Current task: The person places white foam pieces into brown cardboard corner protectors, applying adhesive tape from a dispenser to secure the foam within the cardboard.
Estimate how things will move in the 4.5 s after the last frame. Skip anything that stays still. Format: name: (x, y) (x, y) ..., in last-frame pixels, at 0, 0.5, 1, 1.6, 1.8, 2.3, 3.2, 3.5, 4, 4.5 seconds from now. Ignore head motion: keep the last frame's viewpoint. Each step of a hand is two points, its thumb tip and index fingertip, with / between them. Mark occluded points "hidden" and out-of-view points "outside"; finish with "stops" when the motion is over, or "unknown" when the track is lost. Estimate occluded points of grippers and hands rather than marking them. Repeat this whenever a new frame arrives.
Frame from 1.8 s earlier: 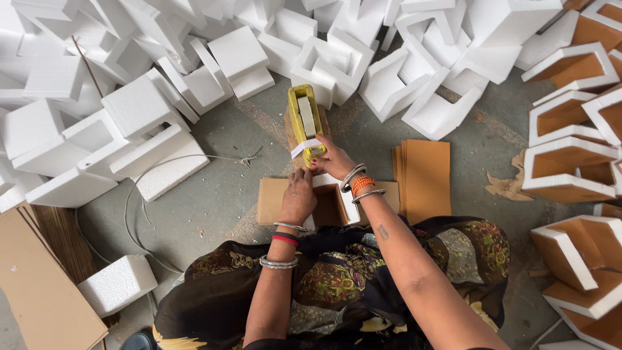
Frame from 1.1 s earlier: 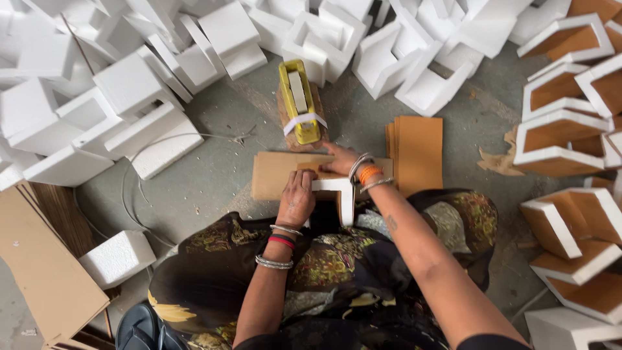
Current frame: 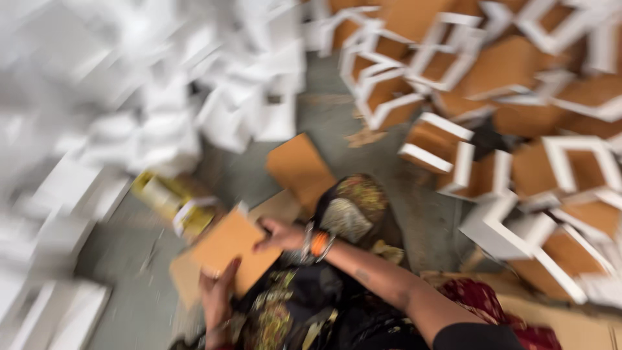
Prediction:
white foam channel covered in brown cardboard: (233, 249) (339, 101) hidden hidden hidden hidden hidden hidden hidden hidden
white U-shaped foam piece: (275, 117) (275, 117) (275, 117) (275, 117) (282, 112) (238, 232) (221, 253) (220, 254) (224, 253) (220, 263)
long tan cardboard strip: (233, 251) (233, 251) (233, 251) (233, 251) (233, 251) (233, 251) (233, 251) (233, 251) (226, 255) (215, 260)
left hand: (235, 264)/(226, 253) (208, 258)/(210, 255) (247, 263)/(239, 255) (261, 273)/(248, 264) (226, 270)/(207, 269) (211, 275)/(195, 280) (223, 262)/(202, 261) (216, 265)/(192, 260) (220, 262)/(192, 255) (230, 262)/(192, 264)
right hand: (256, 247)/(253, 232) (366, 119)/(364, 114) (368, 87)/(366, 89) (297, 136)/(302, 116) (312, 122)/(314, 114) (274, 236)/(268, 224) (257, 271)/(243, 260) (279, 220)/(277, 201) (268, 217)/(280, 204) (255, 257)/(245, 215)

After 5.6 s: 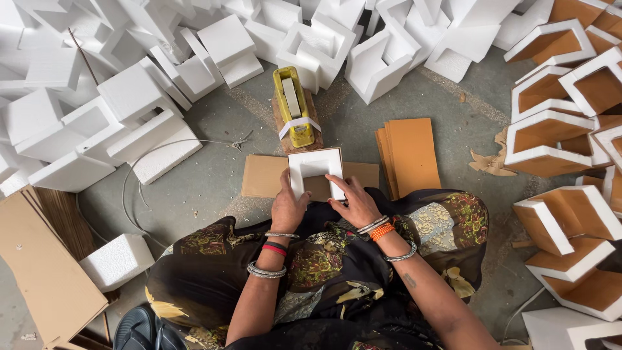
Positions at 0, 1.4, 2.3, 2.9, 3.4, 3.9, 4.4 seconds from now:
white U-shaped foam piece: (316, 171) (319, 176) (321, 175) (320, 177) (305, 184) (306, 192) (309, 176)
long tan cardboard strip: (316, 149) hidden hidden hidden hidden hidden (330, 221)
orange-brown cardboard sheet: (413, 156) (413, 156) (411, 156) (376, 182) (327, 195) (313, 197) (318, 193)
left hand: (309, 194)/(286, 169) (328, 209)/(301, 149) (325, 205)/(304, 150) (329, 209)/(303, 150) (306, 207)/(303, 154) (301, 185)/(301, 161) (296, 181)/(299, 160)
right hand: (330, 202)/(330, 173) (327, 199)/(333, 183) (412, 153)/(405, 117) (397, 158)/(391, 152) (325, 171)/(314, 165) (305, 194)/(297, 169) (348, 232)/(359, 230)

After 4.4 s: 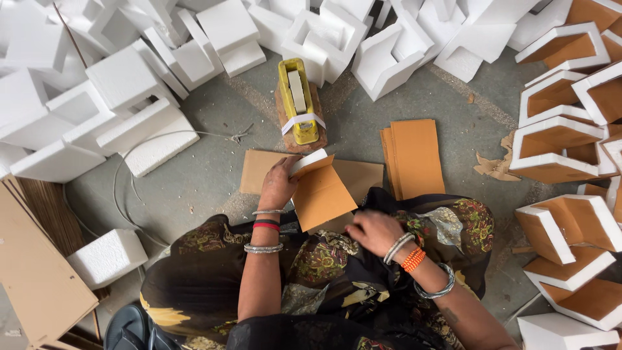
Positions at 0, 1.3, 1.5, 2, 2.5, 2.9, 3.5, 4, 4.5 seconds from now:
long tan cardboard strip: (335, 224) (327, 216) (324, 215) (320, 214) (320, 214) (322, 215) (316, 215) (309, 217) (309, 214)
orange-brown cardboard sheet: (321, 192) (314, 184) (313, 183) (312, 182) (312, 179) (313, 181) (309, 178) (306, 178) (305, 172)
left hand: (295, 177)/(299, 156) (293, 177)/(298, 155) (298, 178)/(296, 152) (299, 173)/(288, 154) (299, 172)/(289, 155) (301, 172)/(289, 157) (293, 169)/(284, 153) (295, 165)/(286, 152) (295, 163)/(290, 150)
right hand: (348, 231)/(359, 229) (320, 173)/(321, 139) (316, 171)/(318, 145) (319, 171)/(327, 139) (318, 166)/(324, 147) (316, 169)/(323, 148) (315, 166)/(324, 150) (311, 166)/(315, 147) (306, 115)/(309, 120)

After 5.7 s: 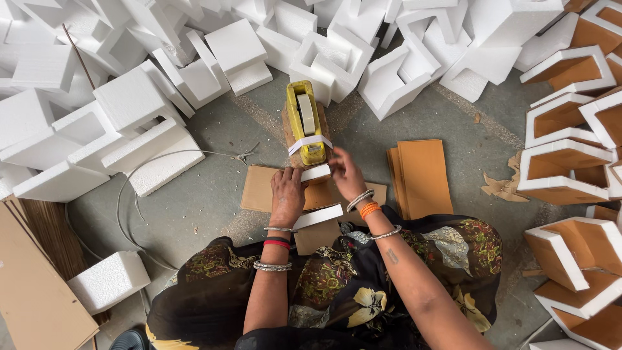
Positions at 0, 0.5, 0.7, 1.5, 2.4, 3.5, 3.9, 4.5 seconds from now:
white U-shaped foam piece: (316, 194) (318, 202) (318, 201) (321, 211) (331, 193) (332, 191) (334, 193) (335, 199)
long tan cardboard strip: (318, 235) (320, 238) (320, 237) (316, 180) (336, 232) stops
orange-brown cardboard sheet: (319, 195) (323, 201) (323, 200) (326, 212) (330, 195) (321, 198) (330, 195) (333, 200)
left hand: (302, 185)/(302, 171) (306, 191)/(304, 176) (306, 191)/(304, 175) (311, 200)/(314, 182) (311, 183)/(306, 170) (318, 179)/(311, 164) (319, 184)/(313, 165) (319, 189)/(314, 172)
right hand: (331, 176)/(334, 153) (317, 159)/(322, 135) (313, 153)/(319, 132) (326, 169)/(335, 153) (323, 134)/(323, 135) (317, 190)/(321, 190) (317, 157)/(324, 139) (313, 158)/(321, 130)

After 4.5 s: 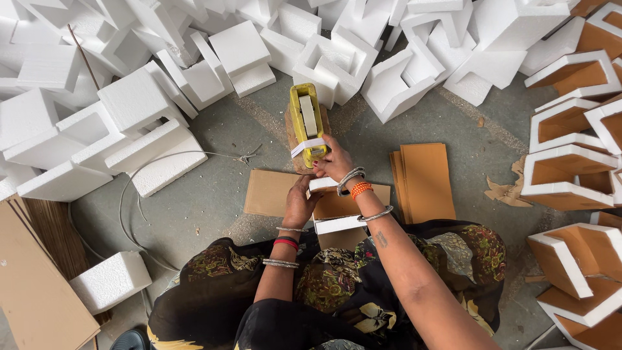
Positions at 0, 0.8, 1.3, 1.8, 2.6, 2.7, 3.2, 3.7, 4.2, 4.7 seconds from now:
white U-shaped foam piece: (337, 204) (339, 212) (341, 217) (352, 203) (330, 207) (325, 210) (316, 201) (316, 195) stops
long tan cardboard strip: (342, 239) (333, 185) (327, 193) (337, 229) hidden hidden hidden hidden hidden hidden
orange-brown cardboard sheet: (335, 205) (338, 212) (339, 218) (350, 203) (333, 207) (330, 209) (318, 203) (316, 198) stops
left hand: (322, 194)/(316, 177) (325, 207)/(321, 184) (324, 205)/(320, 184) (330, 191)/(308, 173) (320, 194)/(314, 173) (319, 195)/(317, 173) (309, 191)/(298, 172) (305, 182)/(298, 171) (307, 184)/(302, 164) (306, 181)/(302, 166)
right hand: (316, 163)/(324, 136) (320, 175)/(324, 155) (314, 182)/(325, 158) (364, 200)/(362, 170) (353, 218)/(362, 200) (352, 209)/(360, 192) (326, 188)/(325, 168) (321, 182)/(316, 163) (316, 145)/(318, 148) (323, 185)/(323, 186)

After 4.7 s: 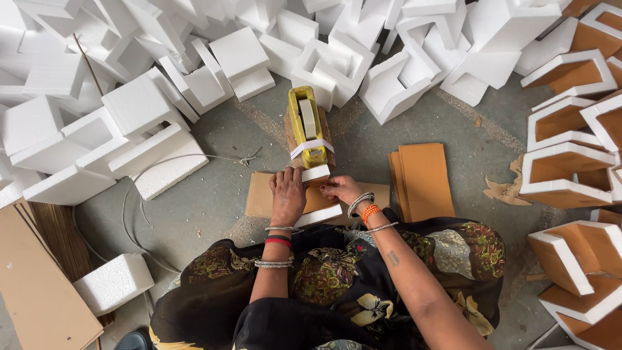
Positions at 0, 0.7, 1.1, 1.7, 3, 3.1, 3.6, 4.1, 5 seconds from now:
white U-shaped foam piece: (315, 194) (315, 196) (319, 207) (322, 218) (333, 198) (333, 197) (337, 197) (337, 198) (336, 210)
long tan cardboard strip: hidden hidden hidden (313, 187) (342, 223) (341, 222) hidden hidden hidden
orange-brown cardboard sheet: (317, 197) (318, 197) (322, 208) (326, 220) (332, 199) (330, 198) (324, 205) (330, 203) (335, 211)
left hand: (304, 183)/(301, 168) (304, 187)/(302, 172) (309, 195)/(306, 180) (313, 205)/(315, 187) (312, 191)/(306, 175) (313, 189)/(306, 174) (315, 191)/(312, 172) (320, 190)/(309, 170) (322, 201)/(313, 179)
right hand: (323, 187)/(323, 188) (323, 166)/(326, 145) (317, 160)/(323, 139) (326, 177)/(329, 153) (318, 146)/(320, 148) (323, 162)/(324, 164) (323, 195)/(323, 197) (326, 189)/(335, 190) (320, 174)/(326, 146)

